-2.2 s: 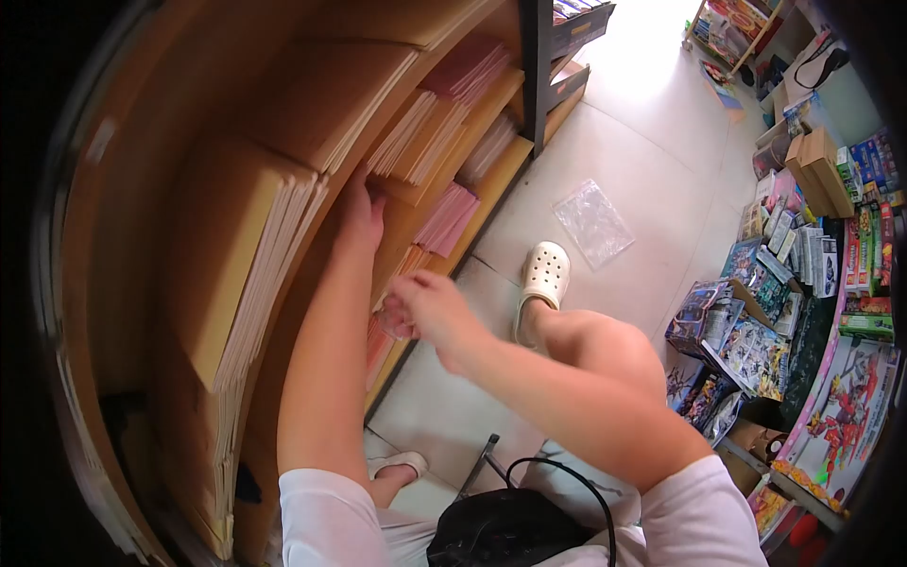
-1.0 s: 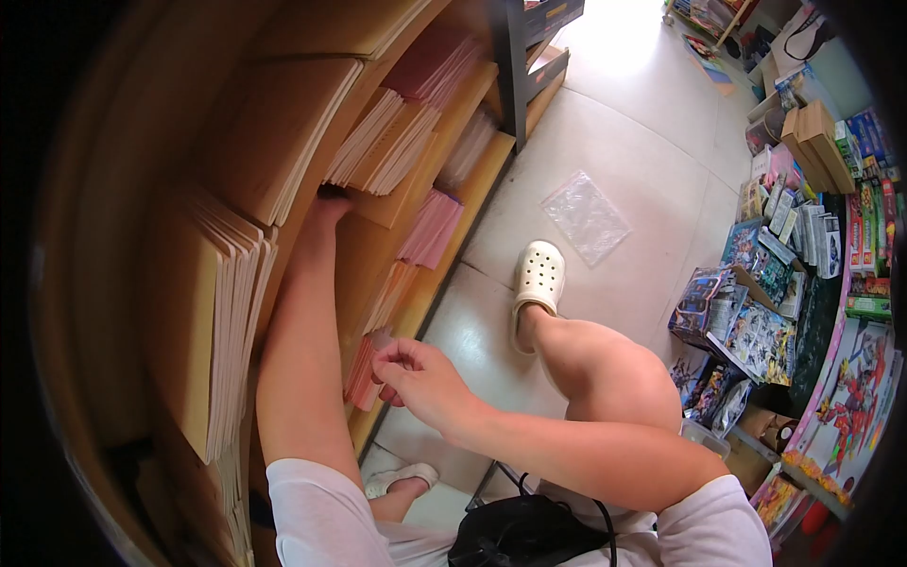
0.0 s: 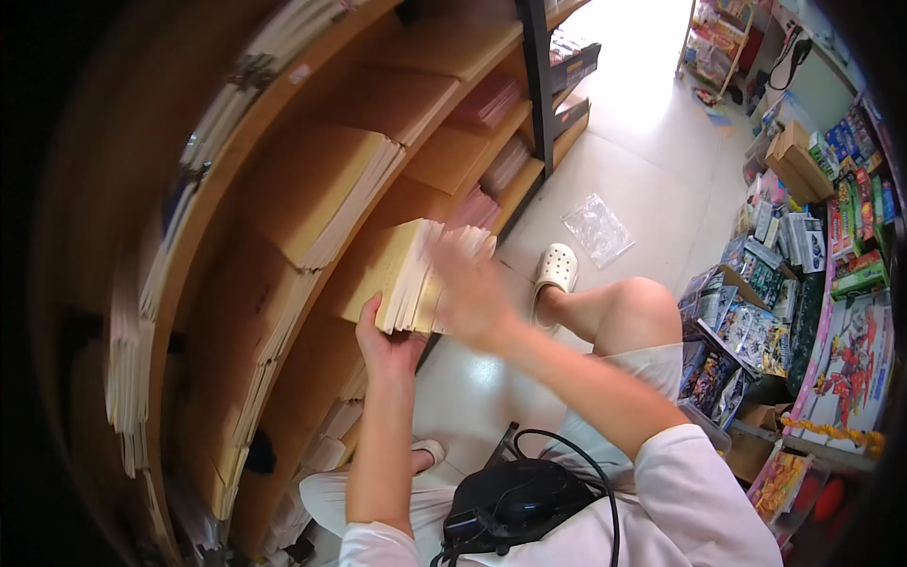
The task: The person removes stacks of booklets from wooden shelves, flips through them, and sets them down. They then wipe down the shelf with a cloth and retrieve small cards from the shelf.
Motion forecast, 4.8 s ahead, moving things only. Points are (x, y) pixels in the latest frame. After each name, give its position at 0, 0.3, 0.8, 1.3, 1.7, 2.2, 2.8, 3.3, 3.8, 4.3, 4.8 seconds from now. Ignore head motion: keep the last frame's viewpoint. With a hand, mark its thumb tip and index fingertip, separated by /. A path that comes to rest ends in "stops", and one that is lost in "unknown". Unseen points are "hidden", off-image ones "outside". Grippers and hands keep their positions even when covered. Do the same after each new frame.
thick stack of yellow booklets: (411, 275) (387, 379) (341, 469) (293, 546) (285, 558) (281, 564) outside (401, 561) (390, 558) (380, 566) (380, 566)
left hand: (380, 295)/(398, 284) (371, 389)/(385, 374) (363, 494)/(365, 470) outside/(319, 548) outside outside outside outside outside (280, 511)/(272, 506) (279, 466)/(269, 457)
right hand: (437, 311)/(454, 249) (492, 325)/(523, 261) (463, 373)/(477, 366) (300, 544)/(284, 492) (307, 555)/(278, 545) (273, 566)/(253, 544) (295, 467)/(292, 443) (406, 373)/(410, 358) (465, 241)/(471, 248) (474, 155)/(483, 152) (482, 147)/(490, 142)

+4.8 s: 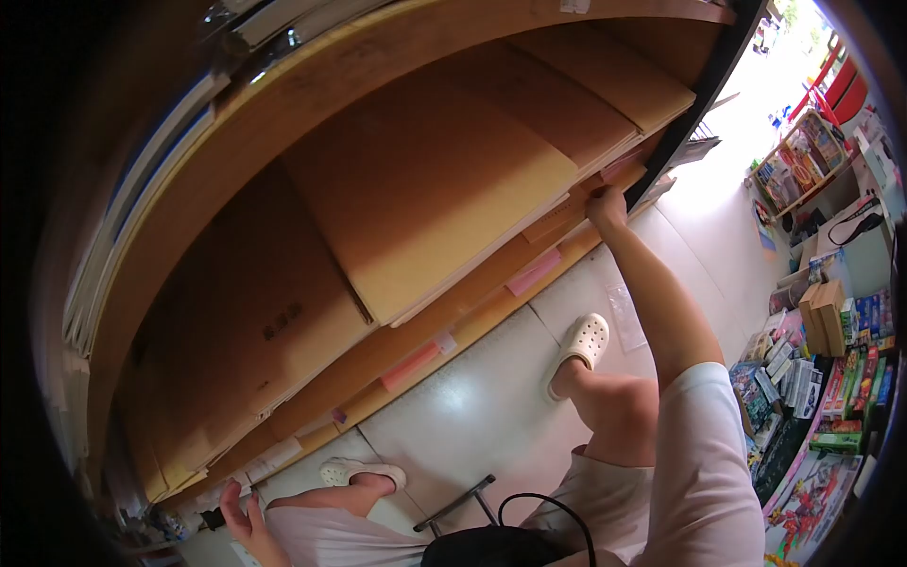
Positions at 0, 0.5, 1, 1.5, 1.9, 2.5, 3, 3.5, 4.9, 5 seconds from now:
thin stack of yellow booklets: (561, 217) (556, 218) (543, 258) (449, 478) (372, 509) outside outside outside hidden hidden
left hand: (247, 502)/(232, 486) (278, 500)/(263, 485) (356, 478)/(353, 463) (435, 470)/(446, 445) (365, 504)/(377, 480) outside outside outside (370, 446)/(357, 433) (368, 450)/(359, 438)
right hand: (589, 199)/(596, 195) (582, 212)/(594, 210) (573, 265)/(566, 254) (553, 435)/(555, 411) (536, 453)/(552, 429) (511, 462)/(513, 454) (530, 457)/(532, 450) (529, 456)/(537, 444) (620, 135)/(612, 138) (617, 136)/(611, 138)

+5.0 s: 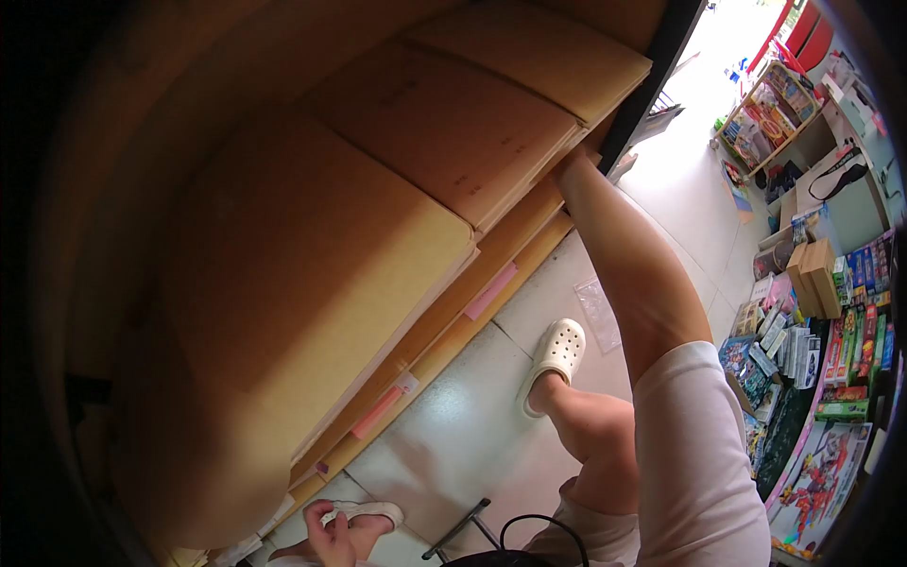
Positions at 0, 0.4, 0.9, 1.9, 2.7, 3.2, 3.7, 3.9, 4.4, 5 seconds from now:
stack of pink booklets: hidden (529, 267) (401, 534) outside outside outside outside outside outside outside
left hand: (341, 518)/(329, 508) (393, 488)/(399, 472) (375, 552)/(345, 526) outside outside outside outside outside (419, 565)/(446, 552) outside
right hand: (560, 124)/(554, 127) (577, 295)/(569, 280) (520, 520)/(539, 492) (496, 503)/(501, 471) outside (475, 560)/(476, 533) (486, 501)/(446, 503) outside/(489, 561) outside outside

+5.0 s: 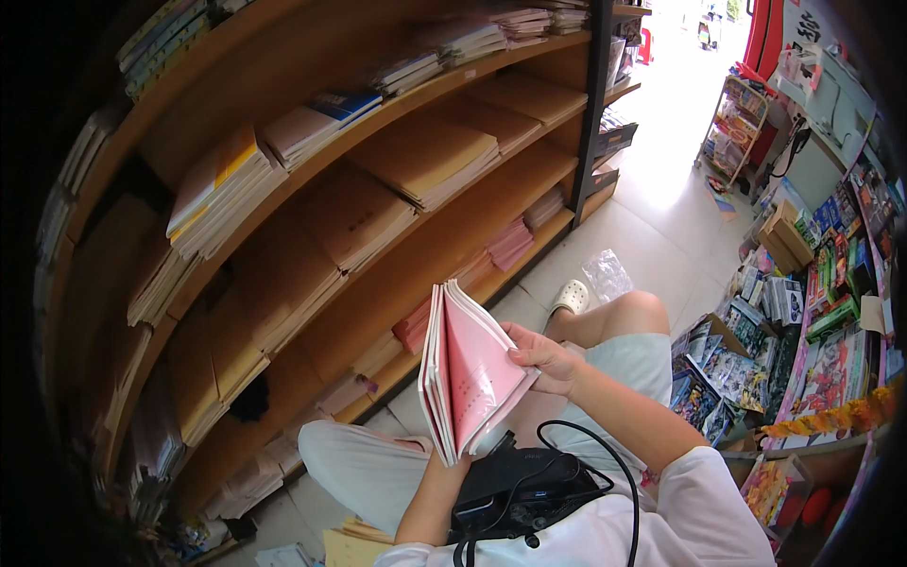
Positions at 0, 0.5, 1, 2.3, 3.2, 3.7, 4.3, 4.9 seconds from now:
stack of pink booklets: (468, 369) (467, 374) (461, 376) (471, 395) (461, 373) (462, 381) (478, 379) (480, 380)
left hand: (452, 374)/(473, 358) (450, 375)/(471, 359) (438, 377)/(458, 360) (467, 398)/(452, 373) (431, 345)/(423, 341) (444, 368)/(434, 355) (408, 377)/(410, 367) (405, 377)/(414, 369)
right hand: (511, 353)/(486, 329) (509, 358)/(484, 335) (512, 351)/(487, 339) (480, 327)/(462, 321) (477, 357)/(481, 351) (488, 358)/(468, 371) (521, 357)/(497, 368) unknown

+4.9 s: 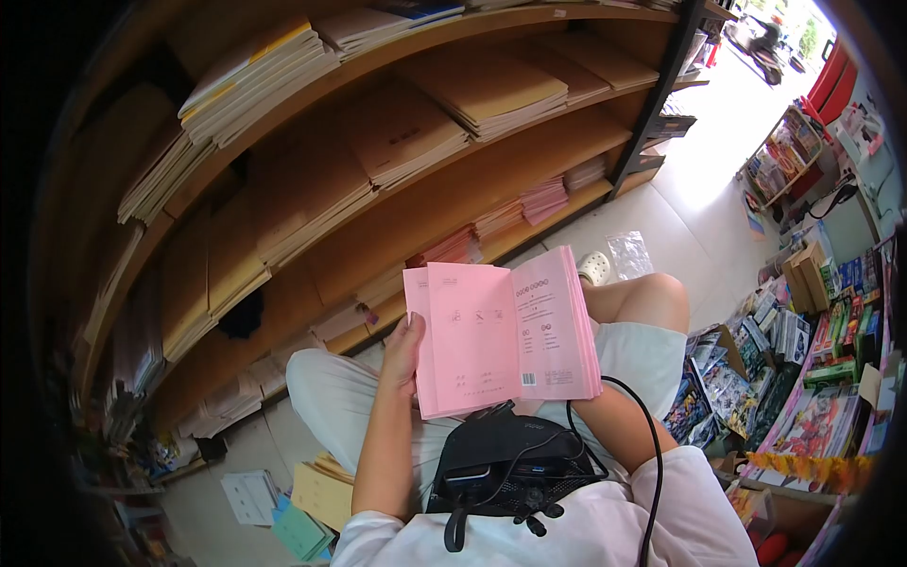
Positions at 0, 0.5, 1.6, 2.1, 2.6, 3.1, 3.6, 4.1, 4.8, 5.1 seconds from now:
stack of pink booklets: (502, 335) (473, 334) (491, 329) (472, 332) (492, 327) (491, 328) (473, 331) (494, 327) (477, 328) (473, 328)
left hand: (421, 316)/(431, 309) (441, 320)/(442, 311) (412, 309)/(438, 306) (433, 310)/(449, 315) (429, 297)/(454, 296) (417, 300)/(446, 298) (449, 314)/(415, 282) (445, 307)/(441, 283) (400, 317)/(376, 294) (389, 317)/(387, 306)

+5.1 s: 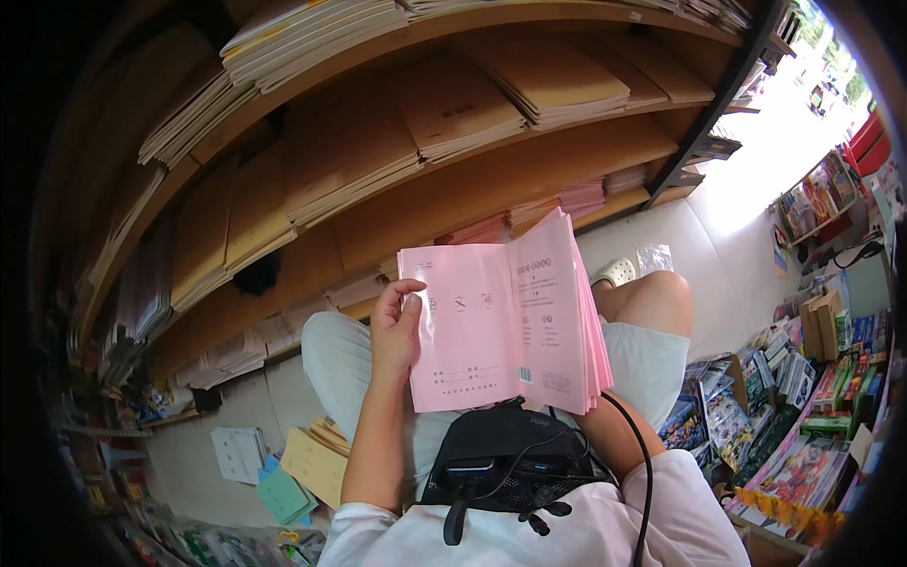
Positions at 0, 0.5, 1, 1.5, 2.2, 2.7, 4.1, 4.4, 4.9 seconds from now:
stack of pink booklets: (505, 320) (485, 324) (530, 323) (508, 322) (510, 319) (518, 318) (501, 325) (502, 322) (485, 326)
left hand: (419, 296)/(419, 285) (495, 323)/(475, 303) (498, 317)/(496, 297) (499, 328)/(488, 305) (436, 308)/(431, 283) (483, 313)/(463, 281) (501, 321)/(489, 289) (510, 326)/(498, 305) (479, 324)/(464, 312)

